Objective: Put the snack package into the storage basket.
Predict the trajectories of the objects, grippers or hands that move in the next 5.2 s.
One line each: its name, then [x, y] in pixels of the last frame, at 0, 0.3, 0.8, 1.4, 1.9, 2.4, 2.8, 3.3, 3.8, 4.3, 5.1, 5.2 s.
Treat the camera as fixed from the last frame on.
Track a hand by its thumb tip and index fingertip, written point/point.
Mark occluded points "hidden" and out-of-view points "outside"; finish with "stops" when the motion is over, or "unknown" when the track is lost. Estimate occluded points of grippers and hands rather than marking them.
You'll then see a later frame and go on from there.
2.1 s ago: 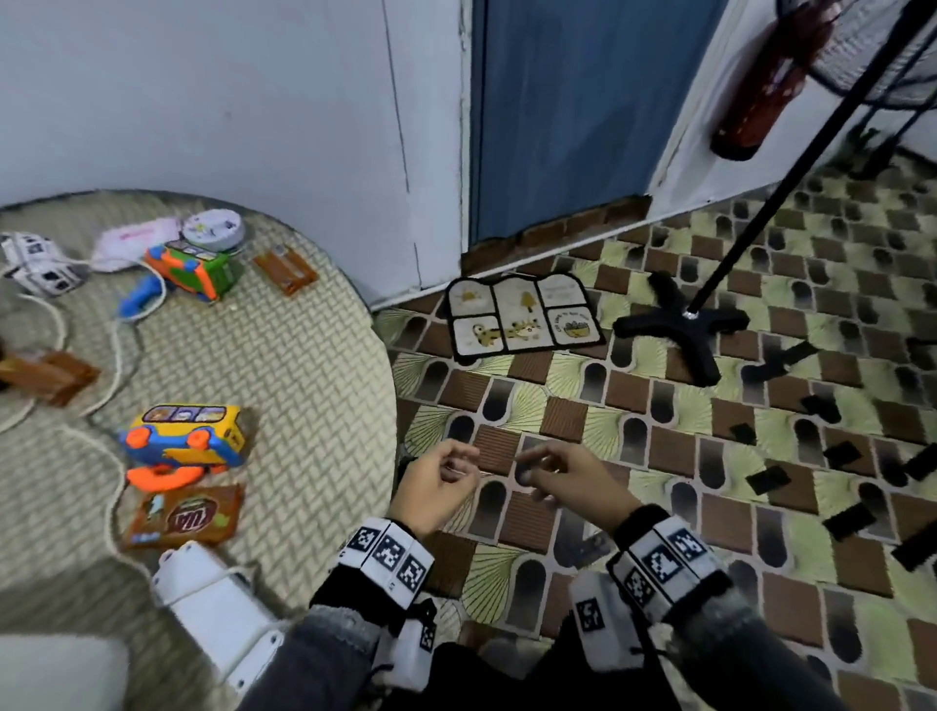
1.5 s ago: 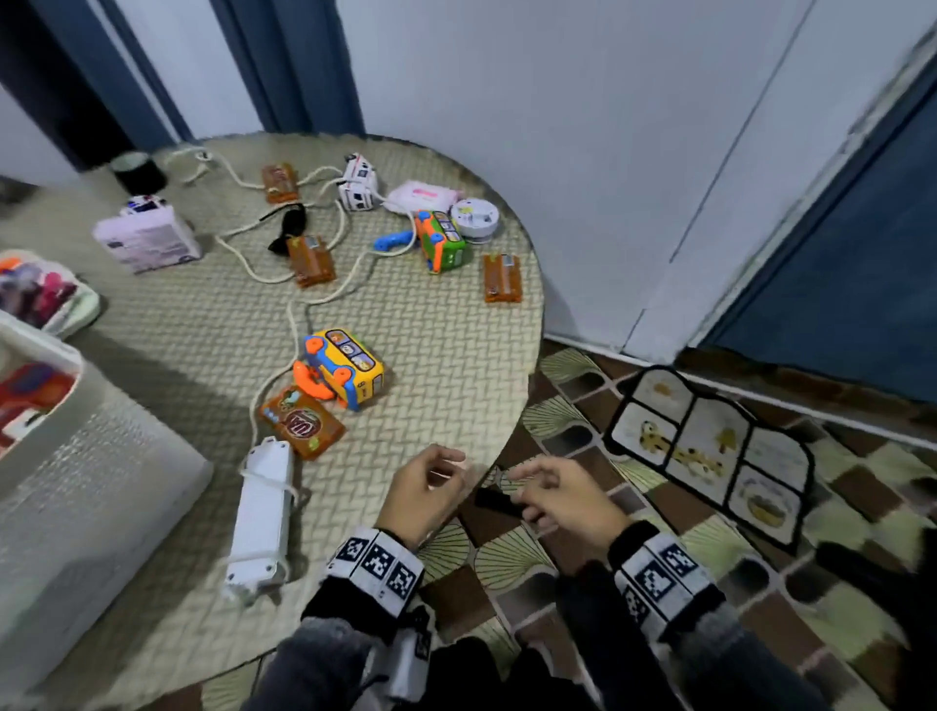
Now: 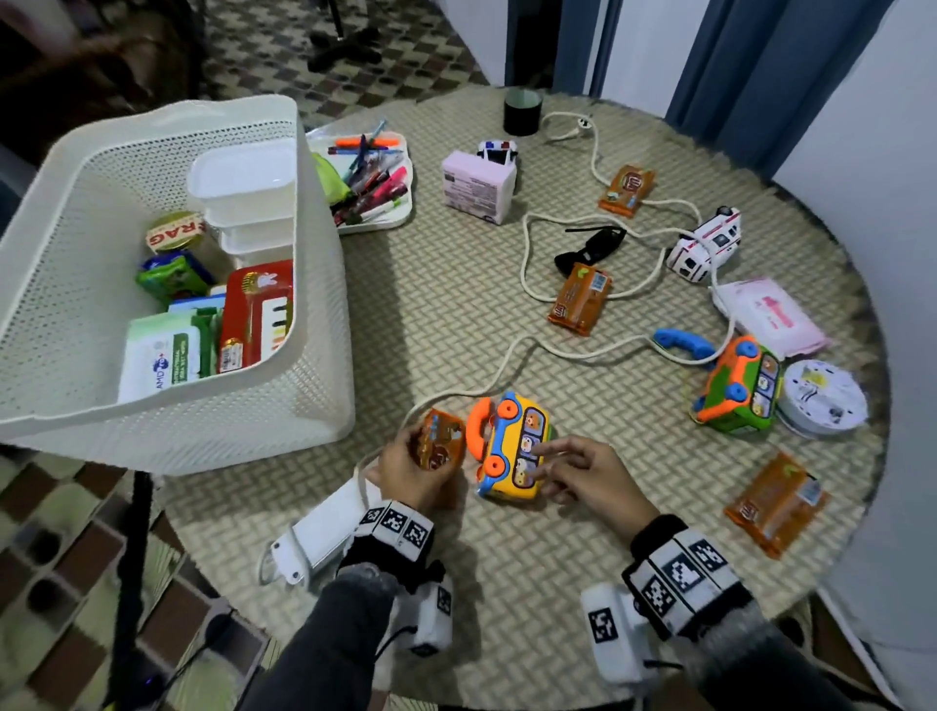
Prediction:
orange snack package: [439, 441] [435, 445] [626, 413] [733, 462] [709, 456] [587, 435] [457, 431] [205, 554] outside outside outside outside
orange snack package: [776, 503] [776, 503] [776, 503] [760, 504] [763, 507] [679, 469] [564, 465] [386, 591] [89, 685] outside outside [44, 125]
left hand: [455, 464]/[424, 430] [445, 457]/[426, 433] [630, 427]/[631, 393] [742, 452]/[730, 419] [718, 445]/[704, 414] [591, 428]/[583, 394] [463, 418]/[448, 387] [226, 530]/[193, 501] outside outside outside outside
right hand: [551, 467]/[533, 454] [564, 458]/[544, 449] [695, 460]/[680, 449] [740, 504]/[797, 477] [740, 512]/[788, 474] [663, 468]/[703, 443] [544, 457]/[570, 429] [344, 605]/[405, 536] outside/[114, 608] outside outside outside/[68, 90]

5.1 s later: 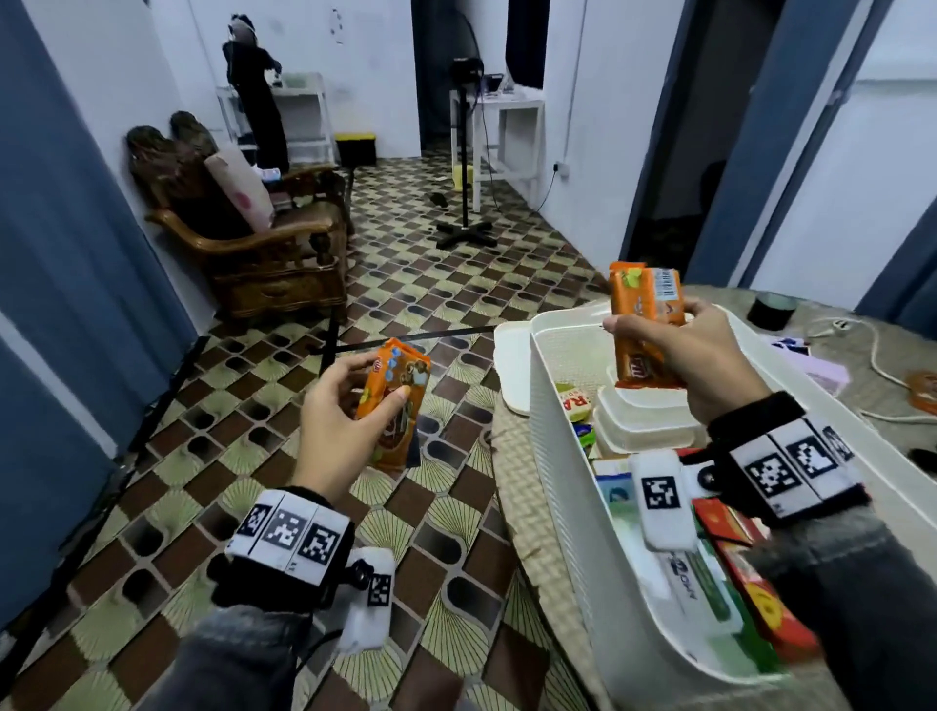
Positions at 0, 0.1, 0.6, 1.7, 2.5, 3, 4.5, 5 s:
orange snack package: [394, 402] [428, 368] [553, 305] [692, 378] [657, 427] [663, 422] [655, 421] [667, 418]
orange snack package: [647, 324] [661, 329] [706, 355] [765, 412] [763, 436] [722, 435] [665, 439] [677, 434]
left hand: [403, 391]/[383, 357] [439, 352]/[425, 322] [561, 304]/[556, 275] [709, 401]/[731, 376] [678, 432]/[713, 418] [677, 415]/[727, 409] [645, 397]/[728, 376] [645, 396]/[728, 376]
right hand: [605, 317]/[643, 295] [623, 315]/[666, 302] [672, 337]/[710, 339] [762, 390]/[794, 407] [760, 410]/[803, 443] [729, 423]/[735, 431] [633, 453]/[717, 403] [638, 437]/[725, 407]

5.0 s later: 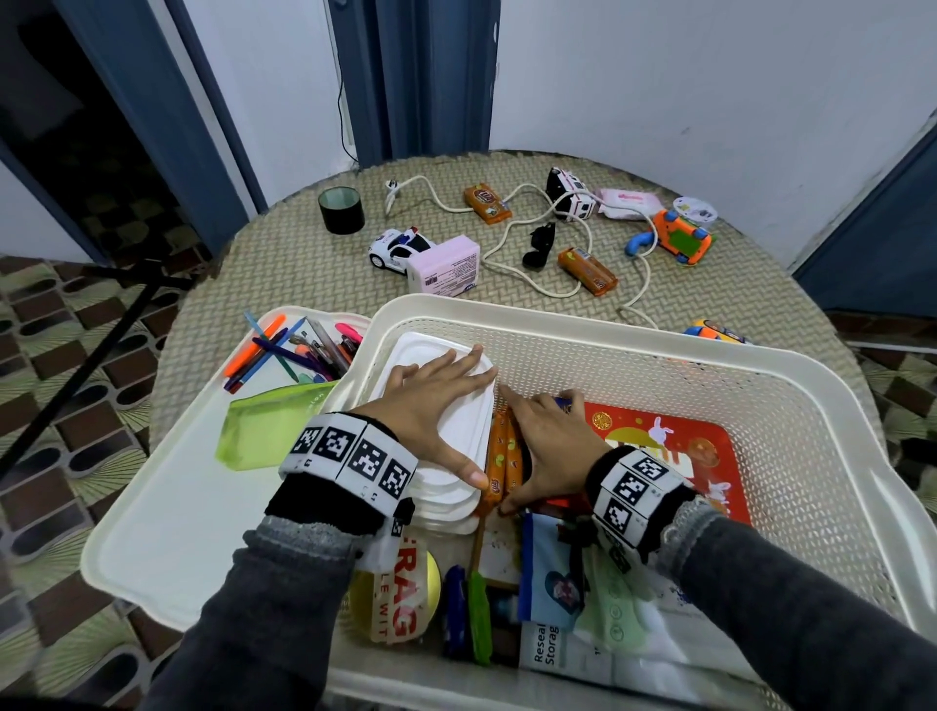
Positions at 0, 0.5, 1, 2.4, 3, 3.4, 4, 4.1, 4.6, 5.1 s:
left hand: [483, 481]/[500, 364] [483, 481]/[500, 365] [484, 481]/[502, 364] [483, 481]/[502, 365] [482, 481]/[502, 366] [481, 481]/[502, 365] [480, 480]/[501, 365] [488, 463]/[502, 366] [505, 363]/[511, 348] [833, 535]/[849, 519]
right hand: [497, 507]/[501, 382] [491, 490]/[499, 388] [500, 494]/[497, 385] [501, 491]/[493, 395] [491, 492]/[488, 393] [494, 492]/[488, 393] [502, 492]/[496, 395] [509, 482]/[500, 397] [553, 419]/[545, 374] [866, 558]/[856, 513]

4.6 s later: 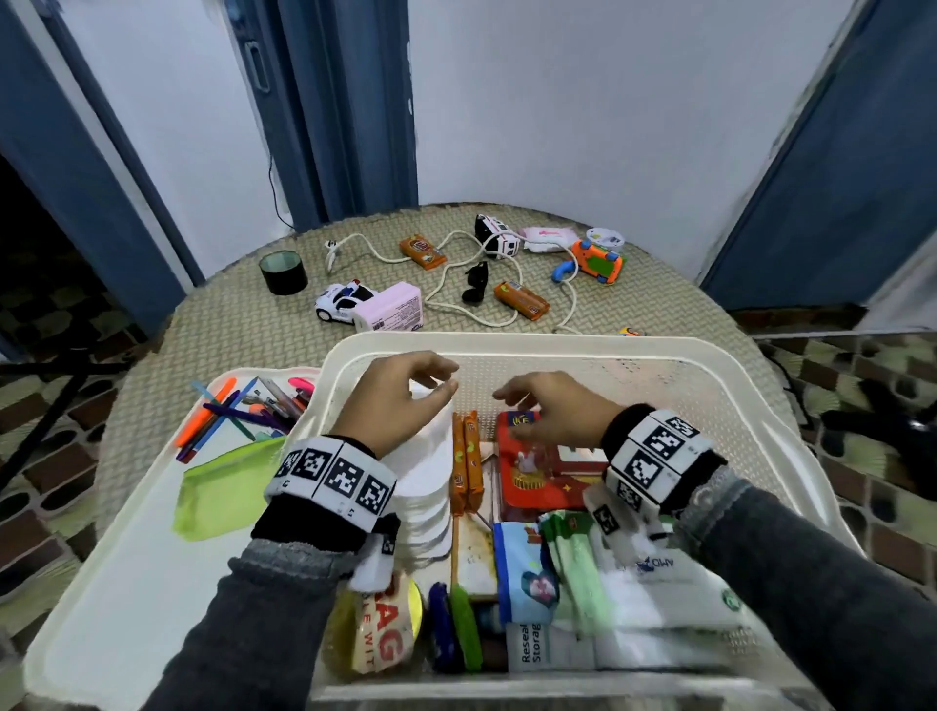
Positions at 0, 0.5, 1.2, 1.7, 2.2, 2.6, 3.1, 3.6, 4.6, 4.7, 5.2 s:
orange snack package: [520, 301] [520, 301] [520, 301] [520, 301] [520, 301] [520, 301] [520, 301] [520, 301] [513, 296] [511, 299] [508, 270]
left hand: [454, 383]/[458, 369] [727, 470]/[738, 456] outside outside [927, 419]/[933, 413] [827, 316]/[832, 310] [708, 244]/[707, 236] [643, 229]/[641, 220] [523, 292]/[504, 305] [521, 295]/[503, 311] [512, 266]/[512, 275]
right hand: [506, 430]/[494, 391] [757, 486]/[748, 454] outside outside outside [868, 336]/[855, 338] [733, 245]/[723, 248] [647, 215]/[639, 219] [524, 222]/[529, 220] [508, 219]/[513, 216] [442, 228]/[432, 233]

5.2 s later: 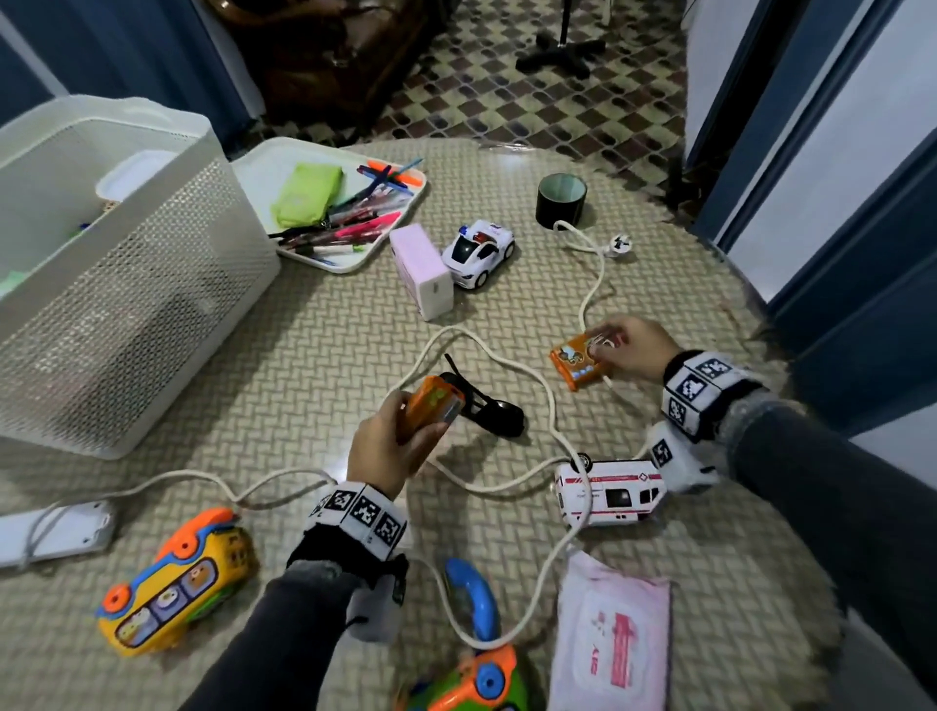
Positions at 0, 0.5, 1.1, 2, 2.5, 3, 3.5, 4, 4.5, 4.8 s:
orange snack package: [429, 412] [413, 416] [279, 476] outside outside outside outside outside outside outside
orange snack package: [584, 358] [581, 375] [528, 331] outside outside outside outside outside outside outside
left hand: [442, 427]/[415, 415] [436, 421]/[405, 396] [292, 462]/[261, 449] outside unknown
right hand: [596, 351]/[589, 338] [580, 402]/[586, 359] [484, 347]/[508, 299] outside outside outside outside outside outside outside

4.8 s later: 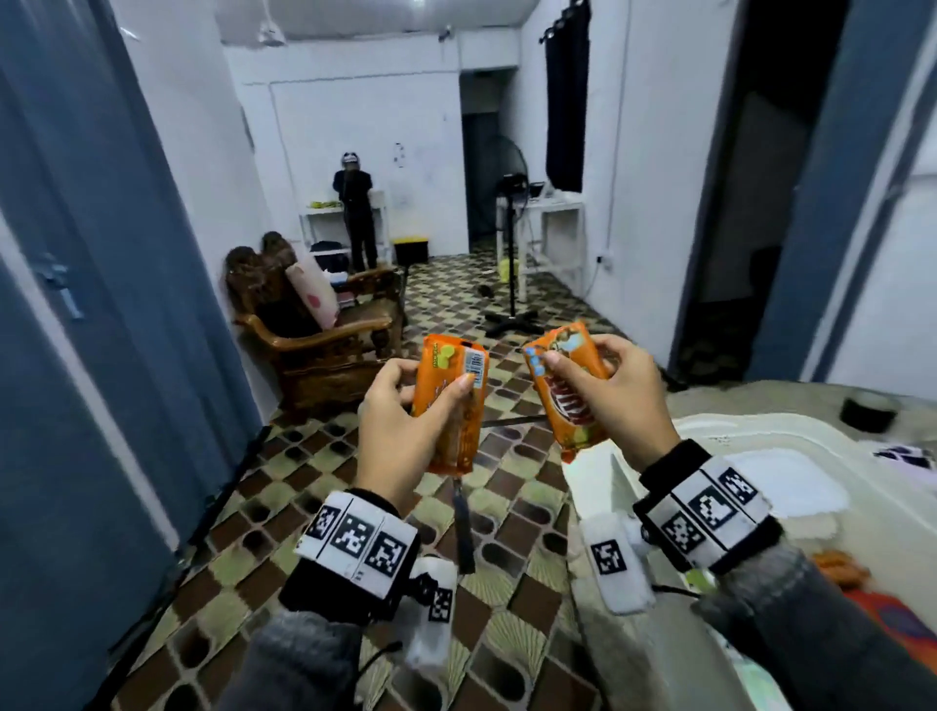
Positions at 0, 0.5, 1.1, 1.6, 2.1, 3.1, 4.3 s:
orange snack package: [451, 403] [674, 372] [855, 503] [863, 560] [845, 563] [856, 560] [811, 557]
orange snack package: [570, 388] [817, 435] outside outside outside outside [834, 581]
left hand: [463, 379]/[436, 376] [703, 354]/[679, 346] [883, 511]/[865, 483] [890, 576]/[875, 549] [869, 572]/[886, 548] [869, 568]/[892, 549] [816, 570]/[863, 564]
right hand: [543, 356]/[560, 351] [826, 400]/[838, 398] outside outside outside outside [850, 577]/[897, 579]

